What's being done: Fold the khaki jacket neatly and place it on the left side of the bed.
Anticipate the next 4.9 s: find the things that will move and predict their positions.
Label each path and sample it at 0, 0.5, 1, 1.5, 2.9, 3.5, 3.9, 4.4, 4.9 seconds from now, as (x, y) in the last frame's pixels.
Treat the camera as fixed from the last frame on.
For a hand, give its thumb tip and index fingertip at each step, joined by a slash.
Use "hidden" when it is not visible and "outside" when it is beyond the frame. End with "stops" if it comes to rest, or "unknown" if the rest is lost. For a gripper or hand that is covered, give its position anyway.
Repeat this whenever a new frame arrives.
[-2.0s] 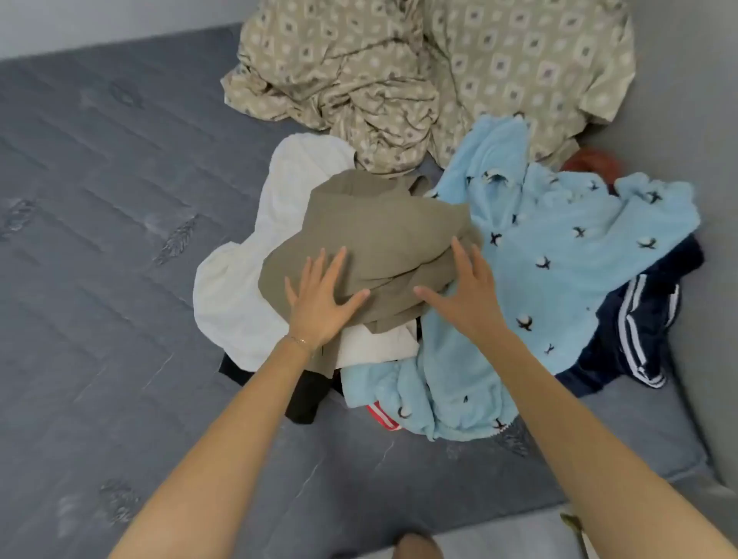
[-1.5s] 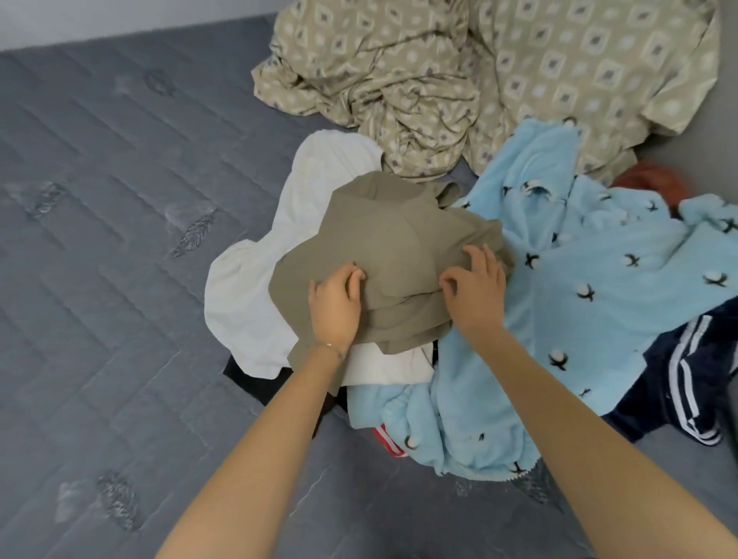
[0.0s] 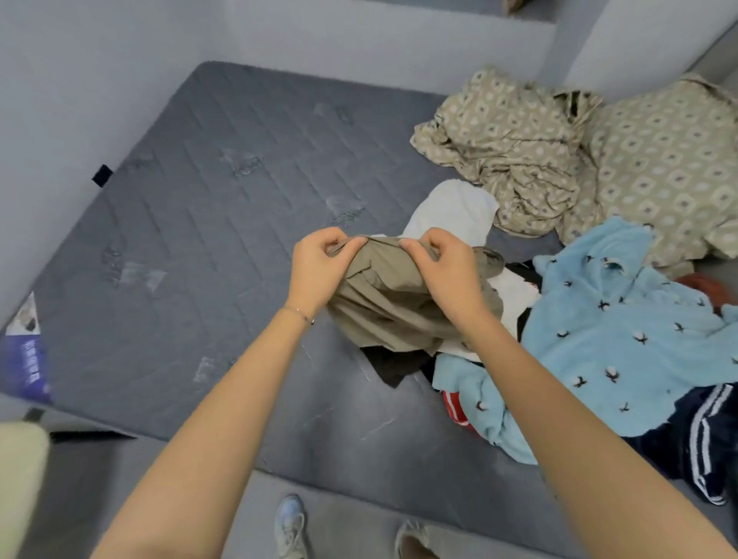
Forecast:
khaki zip jacket: (394, 297) (99, 311) (7, 262) (60, 282) (154, 326) (35, 256) outside outside outside
left hand: (362, 235)/(344, 262) (51, 204)/(40, 242) outside (58, 221)/(33, 237) (169, 284)/(174, 284) outside outside outside outside
right hand: (404, 235)/(429, 261) (97, 194)/(127, 232) (5, 148)/(35, 184) (83, 219)/(78, 236) (182, 295)/(184, 307) (101, 226)/(96, 242) (49, 159)/(123, 185) (62, 184)/(52, 197) outside

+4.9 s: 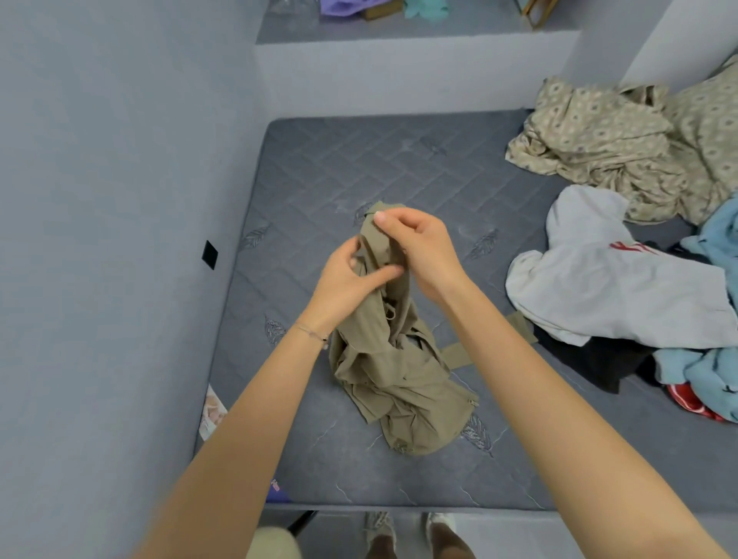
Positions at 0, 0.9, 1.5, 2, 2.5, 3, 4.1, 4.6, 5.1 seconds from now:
khaki zip jacket: (390, 346) (396, 314) (432, 322) (426, 319) (408, 335) (523, 486) (416, 356) (413, 364) (413, 364)
left hand: (398, 264)/(393, 239) (352, 226)/(353, 214) (428, 303)/(413, 297) (399, 272)/(393, 291) (441, 241)/(433, 256) (411, 326)/(413, 378) (396, 252)/(394, 263) (373, 292)/(363, 280) (351, 347)/(342, 347)
right hand: (376, 219)/(370, 227) (429, 232)/(454, 262) (472, 193)/(502, 225) (497, 209)/(509, 247) (488, 301)/(481, 302) (730, 372)/(723, 389) (465, 259)/(470, 267) (422, 284)/(439, 264) (381, 331)/(388, 305)

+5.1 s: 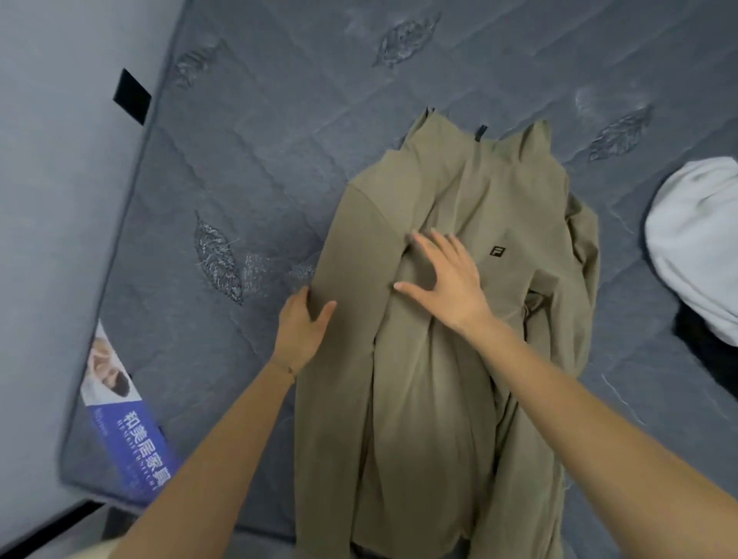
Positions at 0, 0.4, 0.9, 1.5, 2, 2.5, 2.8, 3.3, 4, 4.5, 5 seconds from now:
khaki zip jacket: (438, 340) (435, 333) (422, 303) (417, 302) (419, 295) (421, 287) (399, 282) (393, 283) (435, 324) stops
left hand: (334, 299)/(320, 293) (281, 290)/(283, 302) (221, 231)/(223, 239) (197, 241)/(200, 255) (158, 304)/(154, 312) (126, 319)/(108, 343) (93, 284)/(102, 304) (59, 333)/(85, 343) (106, 298)/(99, 266) (331, 261)/(320, 209) (575, 289)/(551, 232)
right hand: (394, 282)/(415, 230) (330, 264)/(322, 213) (241, 212)/(248, 214) (191, 254)/(200, 229) (194, 227)/(201, 234) (211, 220)/(215, 227) (165, 257)/(169, 233) (111, 272)/(119, 275) (139, 263)/(160, 223) (384, 250)/(419, 194) (605, 291)/(645, 245)

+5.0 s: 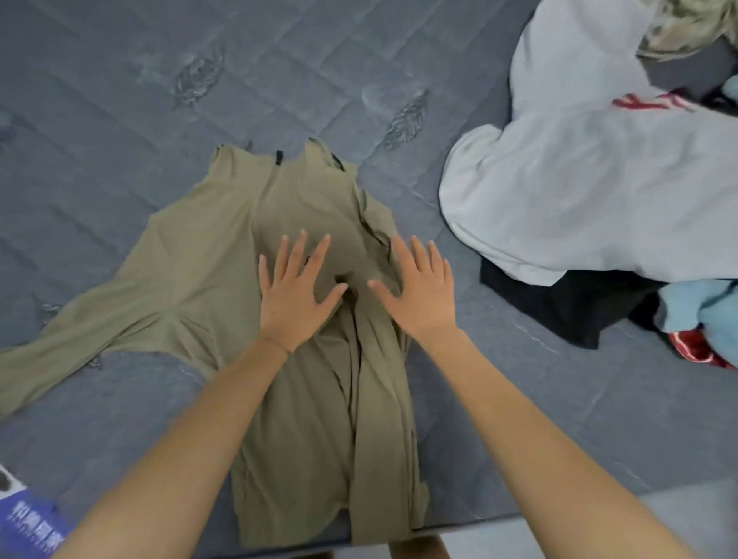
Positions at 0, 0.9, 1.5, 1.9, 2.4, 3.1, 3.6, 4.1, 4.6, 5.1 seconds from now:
khaki zip jacket: (294, 346) (290, 326) (319, 321) (303, 317) (311, 307) (324, 298) (348, 299) (352, 294) (373, 291) (359, 297)
left hand: (343, 284)/(323, 238) (408, 224)/(414, 227) (498, 238)/(510, 233) (483, 239)/(485, 245) (545, 262)/(533, 265) (544, 194)/(539, 212) (656, 257)/(645, 273) (657, 242)/(652, 255) (730, 233)/(737, 250) (718, 232)/(717, 242)
right hand: (372, 277)/(398, 230) (412, 266)/(419, 285) (503, 243)/(492, 248) (482, 293)/(484, 290) (556, 251)/(548, 257) (594, 267)/(620, 294) (659, 256)/(687, 288) (726, 284)/(737, 277) outside outside

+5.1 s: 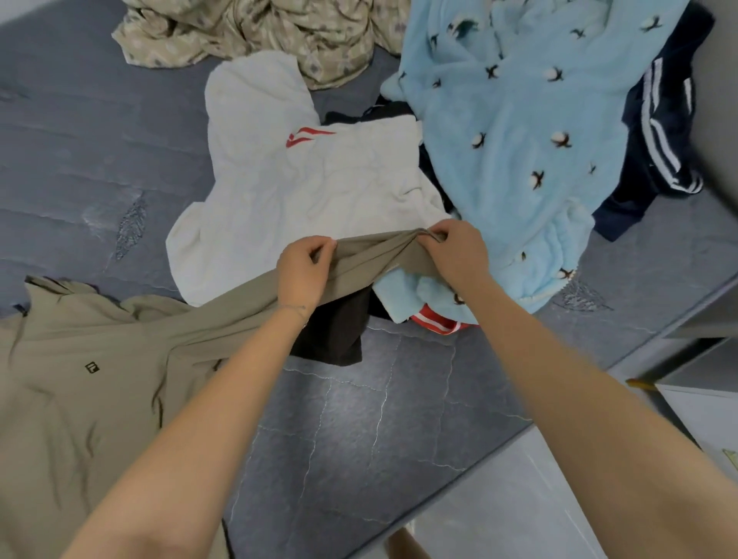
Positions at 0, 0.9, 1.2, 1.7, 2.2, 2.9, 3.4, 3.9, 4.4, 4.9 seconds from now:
khaki zip jacket: (92, 421) (113, 450) (113, 450) (113, 450) (115, 443) (124, 458) (140, 450) (140, 456) (133, 449) (133, 449)
left hand: (332, 241)/(339, 248) (12, 502)/outside outside outside outside outside outside outside outside outside
right hand: (424, 233)/(429, 241) (21, 493)/(85, 404) outside outside/(131, 510) outside outside outside outside outside outside

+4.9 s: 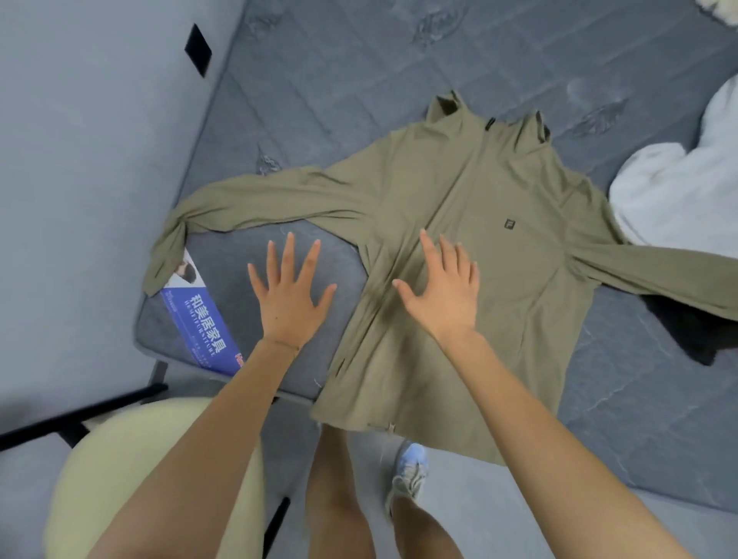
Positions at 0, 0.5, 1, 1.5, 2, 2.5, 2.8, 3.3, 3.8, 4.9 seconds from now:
khaki zip jacket: (467, 277) (467, 277) (467, 277) (438, 244) (448, 250) (462, 271) (468, 275) (463, 272) (482, 256) (482, 256)
left hand: (332, 286)/(314, 248) (242, 234)/(221, 203) (159, 231)/(145, 215) (150, 240)/(150, 240) (223, 189)/(207, 192) (411, 187)/(405, 193) (487, 202)/(476, 192) (491, 243)/(495, 217) (531, 232)/(534, 198) outside
right hand: (397, 279)/(428, 229) (279, 212)/(297, 164) (221, 221)/(229, 177) (203, 218)/(209, 175) (236, 185)/(243, 181) (427, 228)/(431, 198) (527, 218)/(528, 221) (567, 222)/(574, 229) (566, 235)/(599, 211) outside

